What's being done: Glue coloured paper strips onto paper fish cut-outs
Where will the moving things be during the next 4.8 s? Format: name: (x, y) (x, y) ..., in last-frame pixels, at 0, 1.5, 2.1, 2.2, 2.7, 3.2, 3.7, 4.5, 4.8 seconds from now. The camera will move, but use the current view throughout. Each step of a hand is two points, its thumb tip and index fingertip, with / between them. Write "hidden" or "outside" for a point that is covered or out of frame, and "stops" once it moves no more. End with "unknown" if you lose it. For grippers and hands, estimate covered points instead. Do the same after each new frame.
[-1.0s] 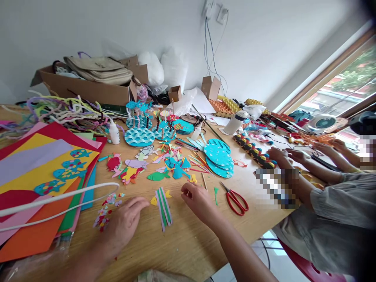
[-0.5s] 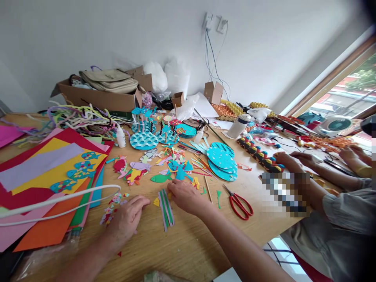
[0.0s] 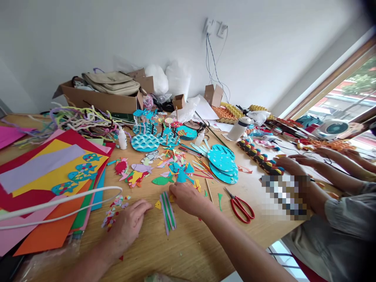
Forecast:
yellow paper fish with green and lilac stripes: (166, 203) (166, 202) (165, 201) (164, 201) (160, 199) (155, 194) (151, 193) (150, 202) (154, 157)
left hand: (141, 211)/(154, 211) (141, 209)/(152, 209) (141, 208)/(152, 209) (141, 209)/(153, 209) (141, 205)/(150, 205) (141, 195)/(151, 194) (152, 199)/(154, 196) (139, 228)/(140, 231) unknown
right hand: (177, 195)/(172, 195) (173, 195)/(170, 196) (170, 195)/(168, 192) (169, 195)/(167, 192) (164, 198)/(162, 194) (161, 187)/(165, 185) (160, 187)/(160, 189) (152, 208)/(153, 207) (155, 163)/(159, 163)

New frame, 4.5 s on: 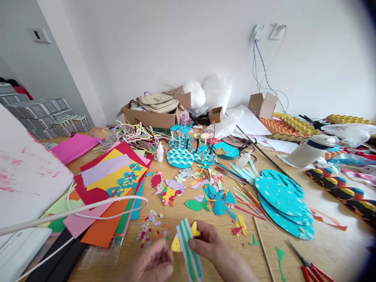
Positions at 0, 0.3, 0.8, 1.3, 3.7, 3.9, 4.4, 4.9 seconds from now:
yellow paper fish with green and lilac stripes: (185, 237) (192, 184) (138, 156) (129, 151) (136, 159) stops
green paper fish: (196, 205) (196, 205) (196, 205) (196, 205) (196, 205) (196, 202) (196, 216) (183, 208)
right hand: (187, 245)/(188, 242) (192, 190)/(196, 190) (137, 156)/(139, 157) (138, 159)/(140, 158) (209, 207)/(205, 204) (211, 205)/(205, 203) (205, 225)/(205, 224) (196, 216)/(197, 218)

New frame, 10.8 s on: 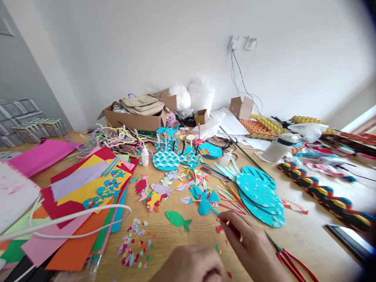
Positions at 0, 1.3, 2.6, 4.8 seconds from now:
left hand: outside (159, 234)/(172, 222) (158, 245)/(170, 232) unknown
right hand: (224, 222)/(217, 220) (240, 194)/(238, 196) (238, 204)/(236, 206) (244, 201)/(241, 204)

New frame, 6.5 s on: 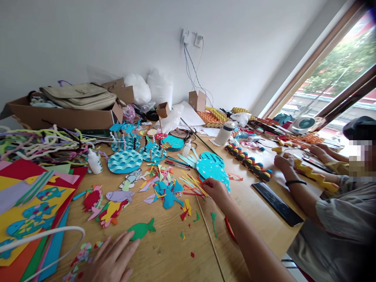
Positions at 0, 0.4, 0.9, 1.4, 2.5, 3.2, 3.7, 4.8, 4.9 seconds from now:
orange paper strip, short piece: hidden (181, 197) (167, 217) (147, 243) (155, 238) (143, 246) (138, 237) (138, 241) (138, 241)
orange paper strip, long piece: hidden hidden hidden hidden (182, 224) (202, 252) stops
left hand: (120, 262)/(139, 242) (141, 236)/(142, 238) (146, 230)/(142, 234) (143, 241)/(140, 244) (143, 238)/(141, 235) (138, 240)/(142, 233) (136, 228)/(141, 224) (136, 223)/(143, 222) (136, 223)/(143, 221)
right hand: (204, 185)/(202, 186) (188, 202)/(186, 205) (152, 235)/(149, 242) (148, 243)/(152, 243) (171, 223)/(176, 223) (150, 254)/(148, 251) (141, 257)/(136, 257) (151, 237)/(146, 237) (158, 224)/(153, 216)

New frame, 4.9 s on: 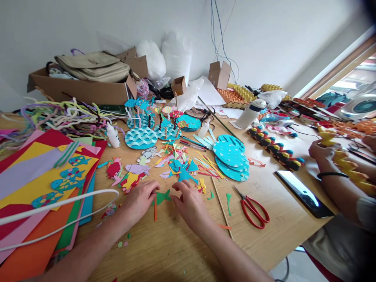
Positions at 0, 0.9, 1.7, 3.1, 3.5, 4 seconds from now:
left hand: (153, 193)/(159, 193) (153, 196)/(159, 195) (148, 194)/(158, 194) (138, 214)/(157, 203) (136, 215)/(157, 203) (134, 217)/(154, 207)
right hand: (173, 197)/(169, 190) (165, 201)/(160, 197) (158, 231)/(156, 227) (159, 236)/(155, 221) (160, 238)/(154, 219) (156, 235)/(153, 216)

